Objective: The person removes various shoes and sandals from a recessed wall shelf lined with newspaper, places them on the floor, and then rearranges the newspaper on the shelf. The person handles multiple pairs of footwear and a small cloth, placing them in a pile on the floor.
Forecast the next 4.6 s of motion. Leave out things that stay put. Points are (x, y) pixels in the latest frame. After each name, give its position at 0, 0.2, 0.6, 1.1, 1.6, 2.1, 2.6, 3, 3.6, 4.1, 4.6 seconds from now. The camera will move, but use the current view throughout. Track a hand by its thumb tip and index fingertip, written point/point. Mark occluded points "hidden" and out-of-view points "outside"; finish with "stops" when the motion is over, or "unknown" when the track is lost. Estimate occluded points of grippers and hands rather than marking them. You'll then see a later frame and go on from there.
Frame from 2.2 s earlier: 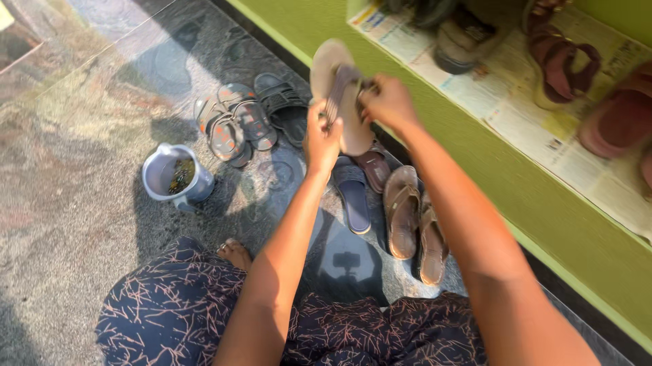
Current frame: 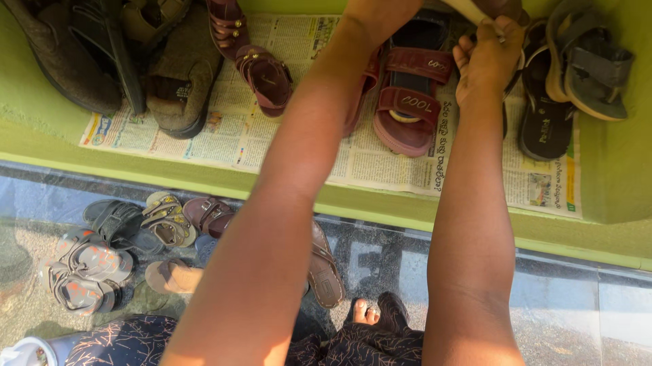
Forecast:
brown double-buckle sandal: (487, 12) (455, 1) (227, 60) (153, 213) (217, 215) (214, 219) (208, 229) stops
small maroon strappy sandal: (265, 79) (265, 79) (265, 79) (265, 79) (265, 79) (265, 79) (265, 79) (293, 59) (120, 148) (168, 207) (167, 209)
small maroon strappy sandal: (227, 25) (227, 25) (227, 25) (227, 25) (227, 25) (227, 25) (227, 25) (227, 25) (227, 25) (227, 25) (224, 47)
right hand: (487, 22)/(499, 15) outside (262, 34)/outside (161, 205)/(144, 172) (240, 208)/(226, 188) (210, 198)/(194, 186) (289, 73)/(289, 57) (310, 72)/(320, 80) (145, 173)/(145, 154) (181, 223)/(169, 209) (183, 61)/(183, 60)

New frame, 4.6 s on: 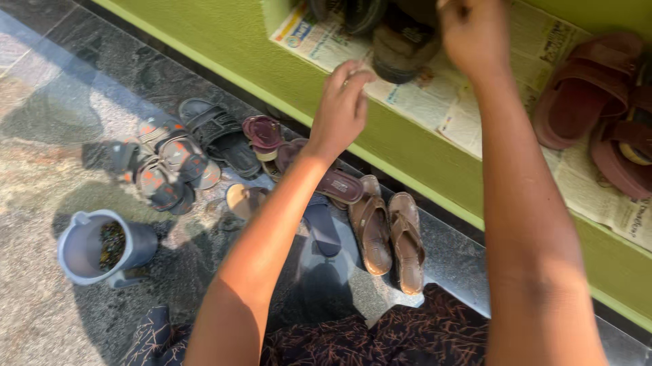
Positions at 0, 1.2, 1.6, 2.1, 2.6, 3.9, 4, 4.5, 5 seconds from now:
small maroon strappy sandal: (455, 8) (439, 13) (279, 116) (308, 127) (295, 122) stops
maroon COOL slide sandal: (585, 91) (585, 91) (585, 91) (585, 91) (585, 91) (324, 135) (321, 147) (353, 182) (372, 181)
right hand: (442, 4)/(441, 3) (439, 8)/(446, 8) (296, 149)/(293, 138) (335, 112)/(328, 95) (624, 96)/(643, 80) (356, 141)/(342, 118) (351, 149)/(337, 129) (381, 183)/(368, 167) (479, 148)/(474, 135)

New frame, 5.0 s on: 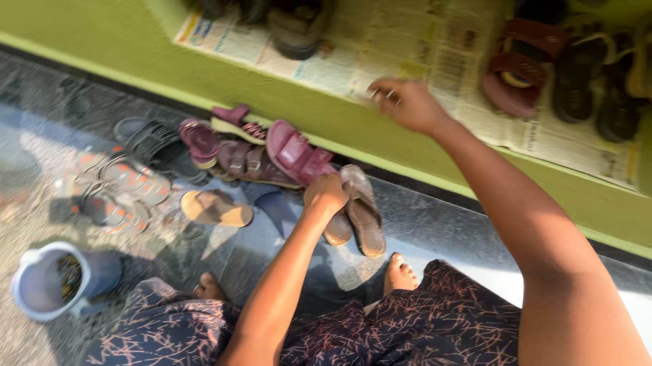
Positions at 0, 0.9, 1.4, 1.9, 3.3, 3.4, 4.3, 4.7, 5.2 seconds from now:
maroon COOL slide sandal: (520, 69) (484, 69) (432, 76) (406, 89) (406, 89) (406, 89) (361, 61) (305, 66) (207, 96)
tan flip-flop with brown straps: (572, 0) (572, 0) (512, 32) (411, 26) (251, 141) stops
navy blue slide sandal: (538, 15) (525, 32) (467, 52) (483, 57) (483, 57) (462, 55) (478, 31) (443, 64) (412, 87)
left hand: (351, 183)/(342, 182) (445, 80)/(454, 51) (378, 73)/(386, 54) (397, 20)/(397, 20) (312, 136)/(301, 131) (363, 125)/(350, 125) (349, 112)/(324, 67) (303, 127)/(263, 88) (234, 147)/(177, 119)
right hand: (383, 103)/(378, 94) (497, 59)/(489, 80) (507, 46)/(526, 32) (400, 44)/(419, 5) (411, 34)/(413, 24) (448, 35)/(460, 20) (521, 18)/outside (451, 44)/(478, 17) (253, 59)/(248, 58)

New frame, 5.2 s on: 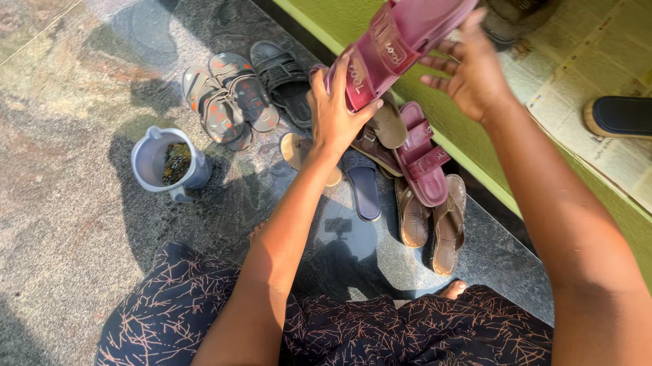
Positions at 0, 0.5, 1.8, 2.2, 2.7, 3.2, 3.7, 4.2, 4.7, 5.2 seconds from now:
maroon COOL slide sandal: (395, 46) (342, 87) (345, 68) stops
navy blue slide sandal: (621, 116) (621, 116) outside outside (407, 30) (310, 84) (304, 89) stops
left hand: (379, 108)/(343, 58) (354, 141)/(331, 111) (614, 135)/(641, 92) (585, 121)/(600, 61) (373, 82)/(348, 58) (310, 134)/(306, 131) (356, 93)/(340, 81) outside outside outside
right hand: (468, 22)/(442, 18) (343, 118)/(361, 88) outside outside (408, 64)/(426, 23) (311, 87)/(304, 52) (365, 89)/(359, 67) outside outside outside

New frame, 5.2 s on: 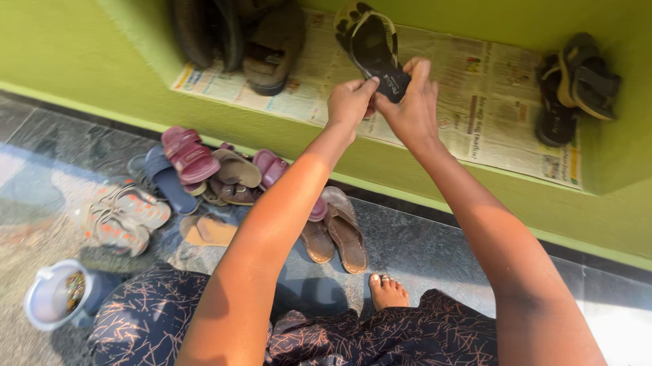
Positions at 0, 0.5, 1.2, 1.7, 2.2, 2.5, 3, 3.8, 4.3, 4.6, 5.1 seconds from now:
black flip-flop with pale straps: (371, 49) (223, 130) (249, 150) stops
black flip-flop with pale straps: (555, 107) (555, 107) (555, 107) (555, 107) (555, 107) (555, 107) (555, 107) (555, 107) (555, 107) (555, 107) (546, 81)
grey-blue thong sandal: (593, 84) hidden hidden (599, 87) (579, 86) (470, 74) (307, 109) (224, 136) (240, 136) stops
grey-blue thong sandal: (572, 63) hidden hidden (573, 82) (556, 84) (437, 53) (267, 69) (209, 146) (201, 149) stops
left hand: (376, 78)/(378, 92) (250, 152)/(258, 163) (307, 159)/(310, 158) (494, 134)/(499, 124) (527, 90)/(519, 94) (454, 56)/(447, 67) (275, 89)/(279, 84) (229, 165)/(214, 161) (275, 140)/(255, 121) (433, 146)/(444, 126) (496, 81)/(488, 73)
right hand: (376, 96)/(409, 67) (252, 166)/(253, 142) (310, 121)/(300, 109) (553, 122)/(586, 100) (568, 99)/(576, 91) (486, 97)/(489, 89) (327, 114)/(325, 104) (252, 140)/(252, 132) (337, 86)/(335, 83) (506, 100)/(518, 84) (521, 92)/(563, 80)

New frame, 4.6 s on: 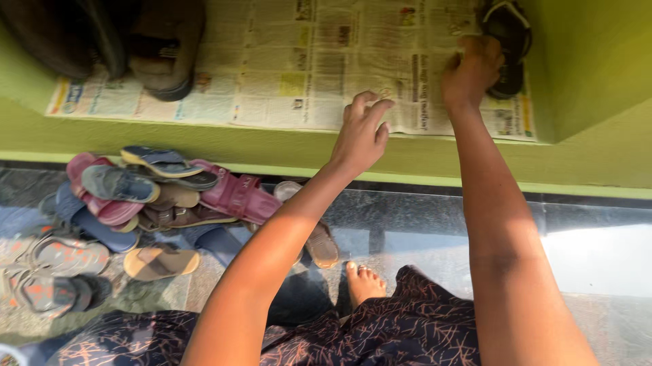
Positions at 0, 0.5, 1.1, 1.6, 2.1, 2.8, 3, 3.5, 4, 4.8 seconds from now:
black flip-flop with pale straps: (505, 49) (495, 25) (155, 90) (80, 175) (83, 175) (37, 177) stops
brown shoe with black sole: (51, 41) (51, 41) (51, 41) (51, 41) (51, 41) (51, 41) (51, 41) (62, 35) (66, 33) outside
left hand: (385, 127)/(392, 103) (438, 36)/(429, 28) (197, 105)/(213, 109) (149, 171)/(147, 171) (181, 173)/(174, 165) (138, 85)/(133, 74) (131, 65)/(119, 50) (107, 60)/(71, 54) (122, 73)/(106, 53) outside
right hand: (453, 56)/(462, 36) (467, 43)/(508, 22) (216, 133)/(230, 98) (159, 183)/(153, 162) (157, 162)/(155, 147) (180, 127)/(176, 110) (179, 87)/(184, 77) (82, 14)/outside (83, 24)/outside (47, 203)/outside

